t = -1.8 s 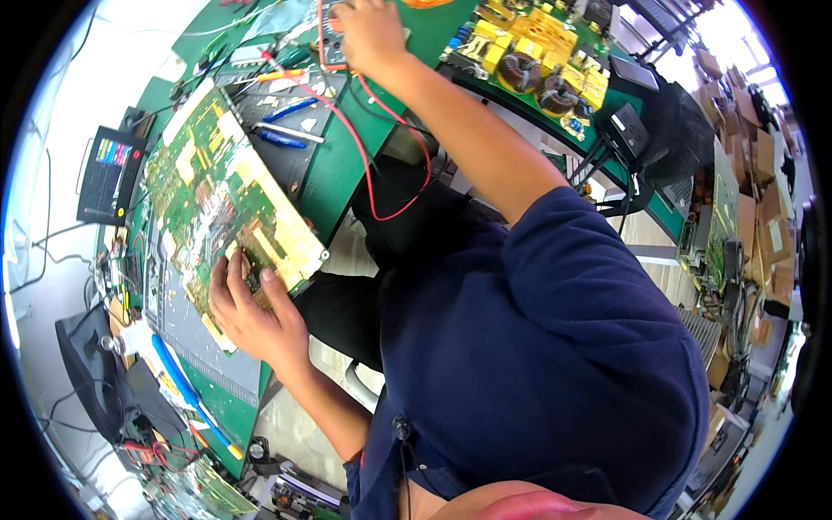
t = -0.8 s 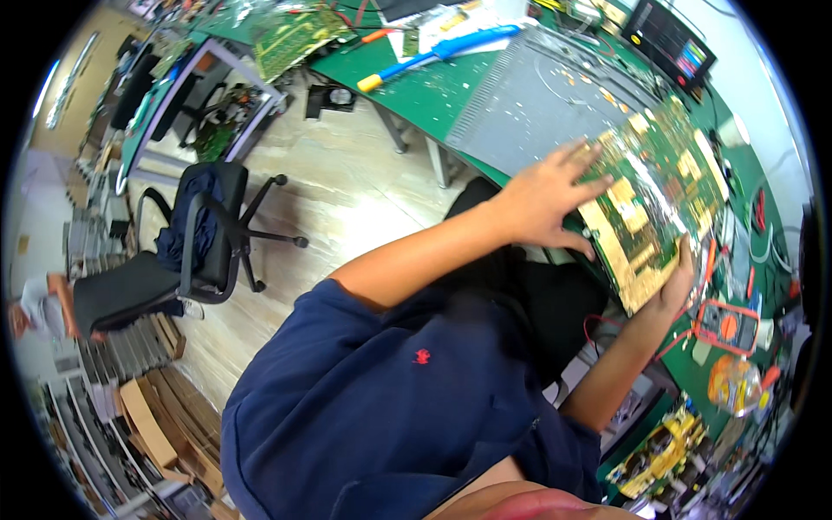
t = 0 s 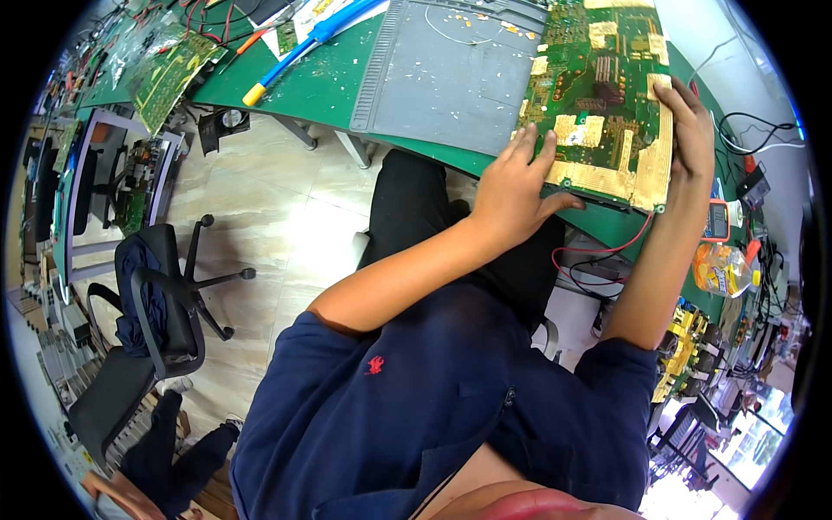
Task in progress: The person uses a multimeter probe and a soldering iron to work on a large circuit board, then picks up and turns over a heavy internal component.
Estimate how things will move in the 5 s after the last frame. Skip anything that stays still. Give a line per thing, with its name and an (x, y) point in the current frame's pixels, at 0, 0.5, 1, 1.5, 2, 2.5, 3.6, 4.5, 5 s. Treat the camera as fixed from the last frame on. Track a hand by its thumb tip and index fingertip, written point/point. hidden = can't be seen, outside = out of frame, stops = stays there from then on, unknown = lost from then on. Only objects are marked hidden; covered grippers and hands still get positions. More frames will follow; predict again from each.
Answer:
large green circuit board with coils and heat sinks: (602, 97) (614, 97) (606, 91) (598, 79) (569, 94) (554, 73) (513, 43) (416, 103) (497, 96)
left hand: (571, 203)/(552, 133) (583, 161)/(554, 105) (583, 233)/(584, 145) (584, 214)/(582, 110) outside/(634, 9) outside outside (235, 66)/(242, 38) (385, 89)/(376, 76)
right hand: (657, 83)/(659, 75) (659, 67)/(661, 51) (659, 61)/(658, 49) (634, 37)/(637, 25) (609, 46)/(622, 14) (617, 53)/(622, 30) (514, 166)/(605, 143) (591, 153)/(587, 122) (643, 125)/(637, 105)

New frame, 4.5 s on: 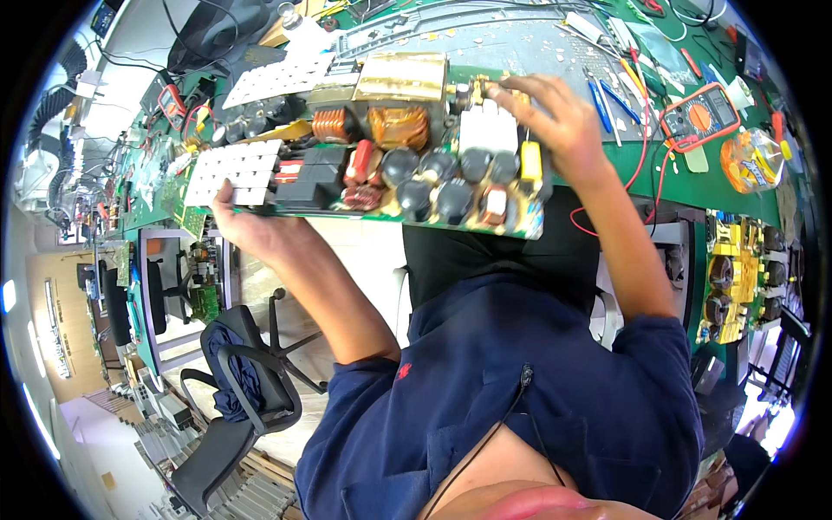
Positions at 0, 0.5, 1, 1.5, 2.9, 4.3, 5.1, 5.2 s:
large green circuit board with coils and heat sinks: (377, 146) (443, 104) (453, 123) (440, 118) (456, 116) (460, 125) stops
left hand: (225, 184)/(224, 161) (329, 155)/(322, 147) (340, 167)/(337, 154) (300, 153)/(307, 144) (344, 197)/(353, 194) (451, 250)/(450, 240) stops
right hand: (525, 113)/(494, 90) (580, 54)/(561, 39) (569, 81)/(560, 71) (553, 81)/(548, 74) (494, 161)/(512, 118) (736, 342)/(757, 321) (734, 341)/(743, 336) (734, 339)/(744, 332)

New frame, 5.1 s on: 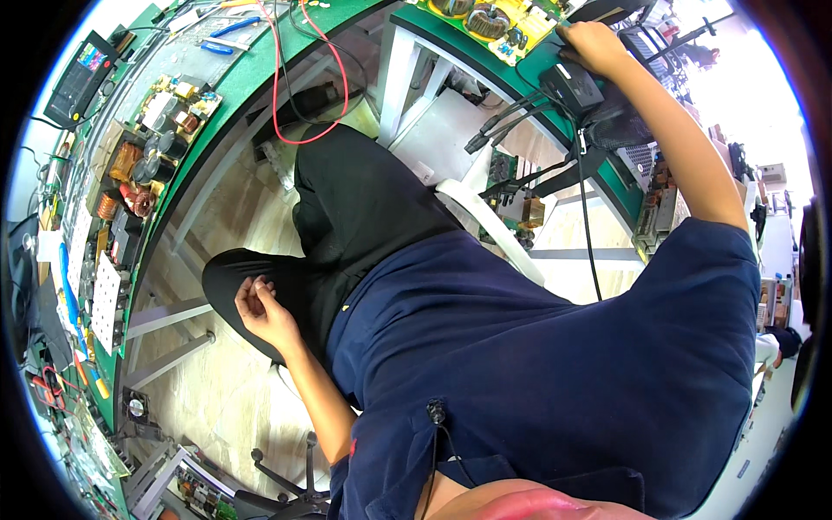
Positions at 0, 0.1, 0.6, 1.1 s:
left hand: (258, 285)/(252, 278) (258, 284)/(253, 279) (262, 282)/(259, 276) (273, 280)/(267, 272)

